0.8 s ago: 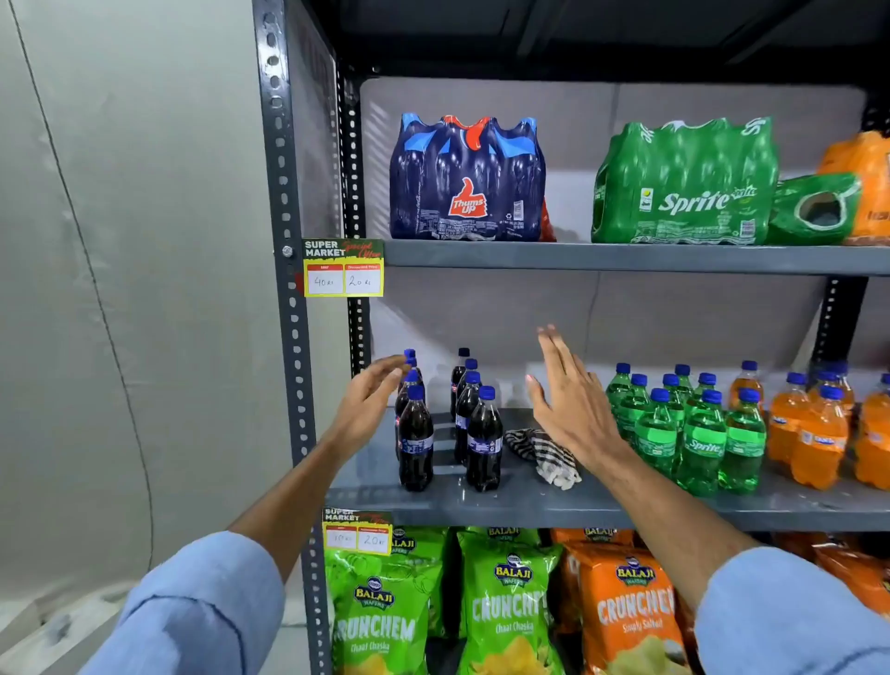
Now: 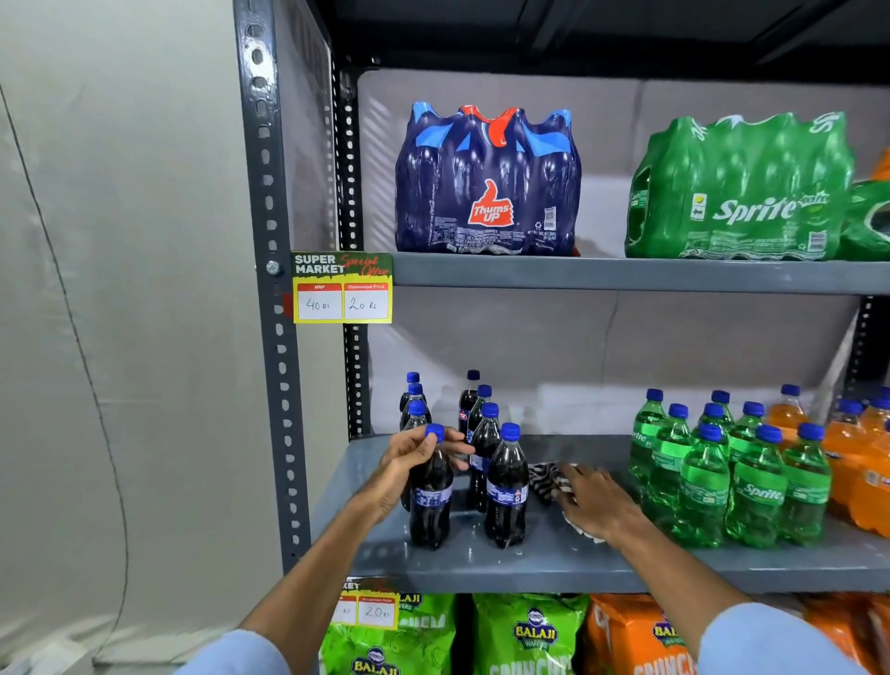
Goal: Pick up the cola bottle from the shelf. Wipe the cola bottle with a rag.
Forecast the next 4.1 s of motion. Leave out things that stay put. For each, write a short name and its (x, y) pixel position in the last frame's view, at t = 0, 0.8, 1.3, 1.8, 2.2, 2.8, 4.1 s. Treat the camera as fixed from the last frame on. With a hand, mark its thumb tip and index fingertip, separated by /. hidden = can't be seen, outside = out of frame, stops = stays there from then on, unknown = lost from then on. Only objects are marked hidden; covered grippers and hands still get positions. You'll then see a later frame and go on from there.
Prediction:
small blue-capped cola bottle: (431, 491) (403, 482) (424, 499) (415, 473) (416, 468) (408, 469) (424, 500)
black and white checked rag: (553, 490) (599, 457) (465, 465) (449, 510) (419, 490) (442, 487) (558, 385)
left hand: (442, 430)/(457, 440) (393, 405)/(416, 414) (417, 380)/(455, 394) (399, 365)/(425, 372) (400, 372)/(429, 381) (396, 362)/(425, 374) (416, 428)/(437, 438)
right hand: (556, 492)/(560, 463) (605, 469)/(610, 421) (480, 504)/(472, 442) (455, 576)/(442, 540) (436, 566)/(395, 512) (460, 535)/(429, 497) (569, 420)/(543, 385)

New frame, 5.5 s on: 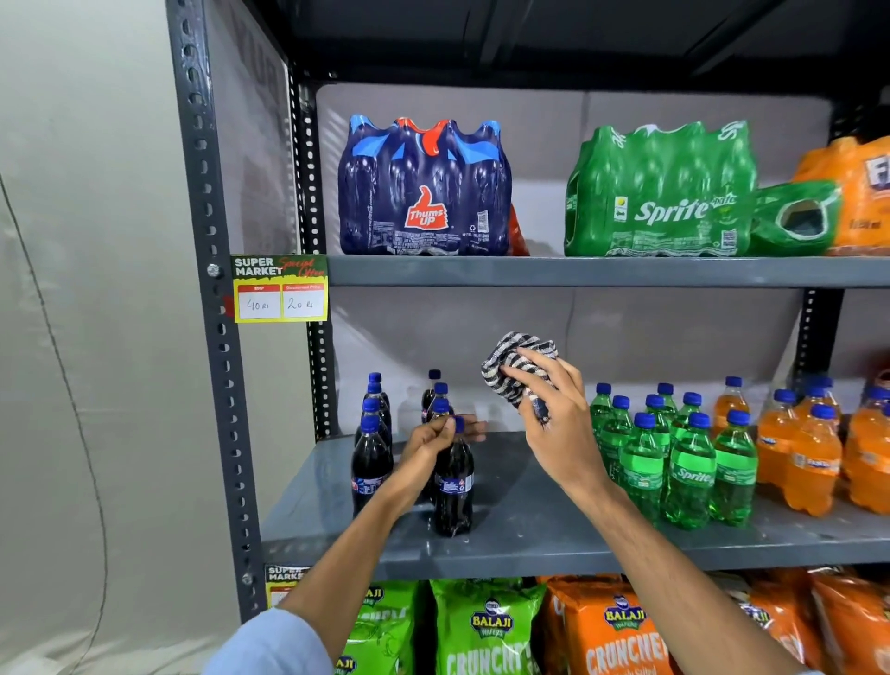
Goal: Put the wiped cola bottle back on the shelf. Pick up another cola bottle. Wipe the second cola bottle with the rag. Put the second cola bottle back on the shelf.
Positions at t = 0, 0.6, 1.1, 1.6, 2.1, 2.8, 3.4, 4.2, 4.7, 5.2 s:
small blue-capped cola bottle: (453, 480) (445, 461) (412, 415) (402, 420) (386, 428) (349, 439) (350, 451) (400, 444) (440, 468) (450, 476)
black and white checked rag: (517, 367) (522, 391) (419, 436) (408, 390) (461, 377) (370, 462) (418, 472) (414, 501) (518, 454) (510, 476)
left hand: (456, 420)/(476, 424) (440, 382)/(465, 395) (393, 334)/(430, 344) (401, 336)/(433, 349) (380, 320)/(421, 336) (352, 330)/(389, 344) (359, 345)/(395, 357) (400, 355)/(426, 365) (439, 404)/(453, 411) (451, 422)/(464, 426)
right hand: (531, 403)/(508, 366) (529, 423)/(514, 378) (425, 494)/(396, 445) (418, 462)/(391, 405) (457, 414)/(442, 359) (374, 561)/(326, 512) (432, 522)/(391, 483) (458, 538)/(430, 558) (509, 456)/(497, 435) (494, 475)/(500, 461)

